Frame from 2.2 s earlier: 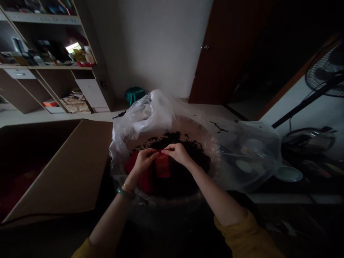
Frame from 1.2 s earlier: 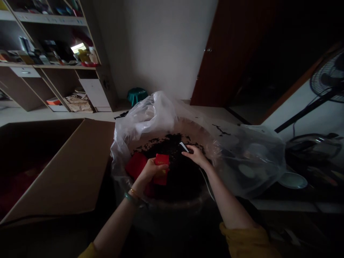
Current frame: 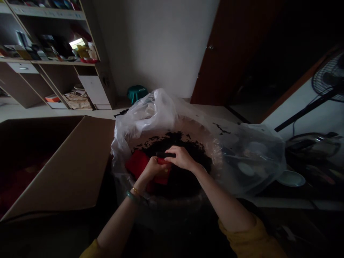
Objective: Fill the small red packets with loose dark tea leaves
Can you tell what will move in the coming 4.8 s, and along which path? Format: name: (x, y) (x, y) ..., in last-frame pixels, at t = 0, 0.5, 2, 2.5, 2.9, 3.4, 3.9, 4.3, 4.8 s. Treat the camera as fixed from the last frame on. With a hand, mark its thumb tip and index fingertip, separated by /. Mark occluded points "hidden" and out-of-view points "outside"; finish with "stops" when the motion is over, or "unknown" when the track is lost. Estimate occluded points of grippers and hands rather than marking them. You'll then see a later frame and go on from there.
black corded handheld heat sealer: (168, 156) (182, 146) (187, 155) stops
stack of empty red packets: (137, 163) (137, 163) (137, 163) (144, 172) (144, 171) (146, 172) (145, 173) (138, 156) (140, 154)
small red tea packet: hidden hidden hidden hidden hidden hidden (160, 161) (165, 167) (165, 169)
left hand: (172, 166)/(169, 166) (167, 157)/(165, 155) (158, 158)/(157, 156) (145, 155)/(137, 151) (150, 163)/(141, 154) (150, 167)/(144, 157) (151, 172)/(144, 153) (142, 157)/(136, 144) (166, 166)/(162, 173)
right hand: (165, 159)/(163, 154) (175, 149)/(175, 143) (126, 134)/(122, 125) (145, 193)/(148, 176) (149, 192)/(148, 180) (156, 182)/(155, 182) (170, 168)/(171, 166) (177, 165)/(176, 164) (170, 160)/(169, 153)

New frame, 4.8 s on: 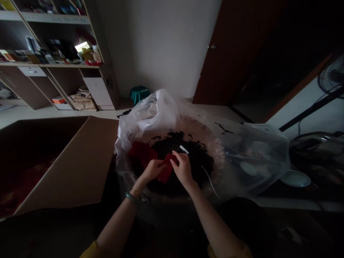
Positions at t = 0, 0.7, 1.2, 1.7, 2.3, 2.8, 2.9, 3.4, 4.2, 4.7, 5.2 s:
small red tea packet: (167, 168) (164, 173) (171, 168) (173, 171) (170, 162) (167, 157) (167, 156) (165, 157) (162, 153) (162, 153) (162, 157)
left hand: (168, 165)/(164, 171) (164, 167)/(165, 172) (169, 173)/(172, 160) (175, 175)/(177, 164) (172, 166)/(172, 155) (170, 161)/(167, 152) (169, 160)/(166, 151) (168, 161)/(165, 151) (166, 157)/(161, 148) (167, 156)/(161, 147) (168, 159)/(161, 150)
right hand: (172, 159)/(170, 152) (170, 164)/(170, 170) (173, 166)/(169, 166) (174, 166)/(169, 167) (196, 144)/(183, 151) (183, 141)/(184, 140) (181, 140)/(183, 138) (174, 141)/(174, 138) (170, 129)/(171, 129) (171, 132)/(165, 139) (171, 146)/(163, 140)

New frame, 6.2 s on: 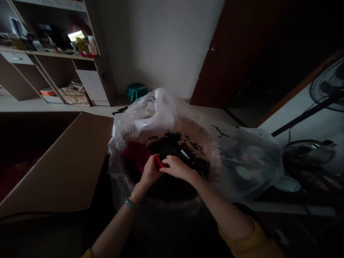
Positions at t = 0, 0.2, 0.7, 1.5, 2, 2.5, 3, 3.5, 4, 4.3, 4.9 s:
left hand: (162, 169)/(159, 155) (160, 170)/(159, 158) (160, 168)/(155, 153) (156, 167)/(155, 157) (160, 163)/(161, 158) (154, 164)/(157, 164) (155, 160)/(157, 161) (163, 165)/(162, 159) (164, 167)/(158, 163) (164, 172)/(158, 169) (164, 171)/(160, 167)
right hand: (160, 171)/(163, 171) (156, 173)/(161, 171) (162, 154)/(164, 143) (165, 162)/(161, 162) (160, 154)/(158, 149) (161, 155)/(156, 152) (163, 167)/(160, 162) (159, 159)/(157, 155) (164, 157)/(158, 158) (167, 170)/(160, 170) (165, 164)/(161, 160)

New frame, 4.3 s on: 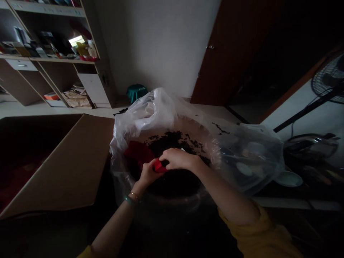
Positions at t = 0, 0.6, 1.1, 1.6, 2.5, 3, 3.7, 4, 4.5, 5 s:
black corded handheld heat sealer: (187, 153) (187, 153) (187, 153) (187, 153) (187, 153) (190, 156) (184, 151) (173, 155) (170, 158) (170, 157)
left hand: (164, 170)/(158, 167) (164, 168)/(160, 165) (162, 165)/(158, 164) (166, 165)/(162, 164) (169, 164)/(166, 162) (170, 165)/(167, 163) (171, 165)/(167, 163) (172, 167)/(168, 165) stops
right hand: (166, 167)/(160, 167) (164, 162)/(161, 158) (167, 154)/(164, 148) (161, 163)/(165, 167) (158, 158)/(162, 158) (190, 157)/(186, 148) (180, 151)/(180, 148) (167, 161)/(170, 152) (165, 163)/(168, 159) (167, 161)/(172, 161)

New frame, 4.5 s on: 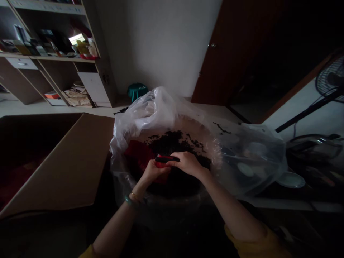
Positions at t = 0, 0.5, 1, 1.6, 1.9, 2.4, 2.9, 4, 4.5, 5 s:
black corded handheld heat sealer: (170, 158) (170, 157) (170, 157) (171, 156) (174, 153) (179, 157) (183, 158) stops
small red tea packet: (162, 169) (162, 171) (161, 171) (161, 171) (161, 168) (160, 169) (158, 175) hidden hidden hidden
left hand: (172, 168)/(168, 167) (172, 166)/(167, 168) (171, 165)/(167, 167) (171, 164)/(167, 166) (169, 161)/(166, 159) (162, 156)/(161, 162) (161, 159)/(162, 165) (146, 168)/(148, 164) (138, 163)/(141, 161) (135, 163)/(138, 161)
right hand: (165, 163)/(169, 159) (167, 161)/(173, 161) (167, 161)/(170, 158) (168, 159)/(171, 158) (171, 154)/(173, 152) (170, 160)/(173, 155) (162, 165)/(163, 168) (154, 171)/(150, 166) (147, 168)/(148, 159) (146, 162)/(147, 155)

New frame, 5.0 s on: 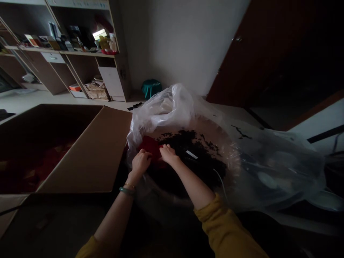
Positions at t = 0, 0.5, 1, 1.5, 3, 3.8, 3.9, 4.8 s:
small red tea packet: hidden hidden (165, 155) (176, 162) (185, 163) (178, 159) (177, 159) (174, 153)
left hand: (150, 158)/(152, 156) (149, 158)/(152, 155) (162, 154)/(165, 153) (175, 160)/(176, 158) (181, 169)/(183, 155) (176, 163)/(176, 152) (176, 162)/(175, 152) (176, 158)/(172, 147)
right hand: (159, 158)/(160, 152) (164, 146)/(160, 147) (164, 171)/(161, 170) (182, 155)/(179, 148) (189, 160)/(180, 158) unknown

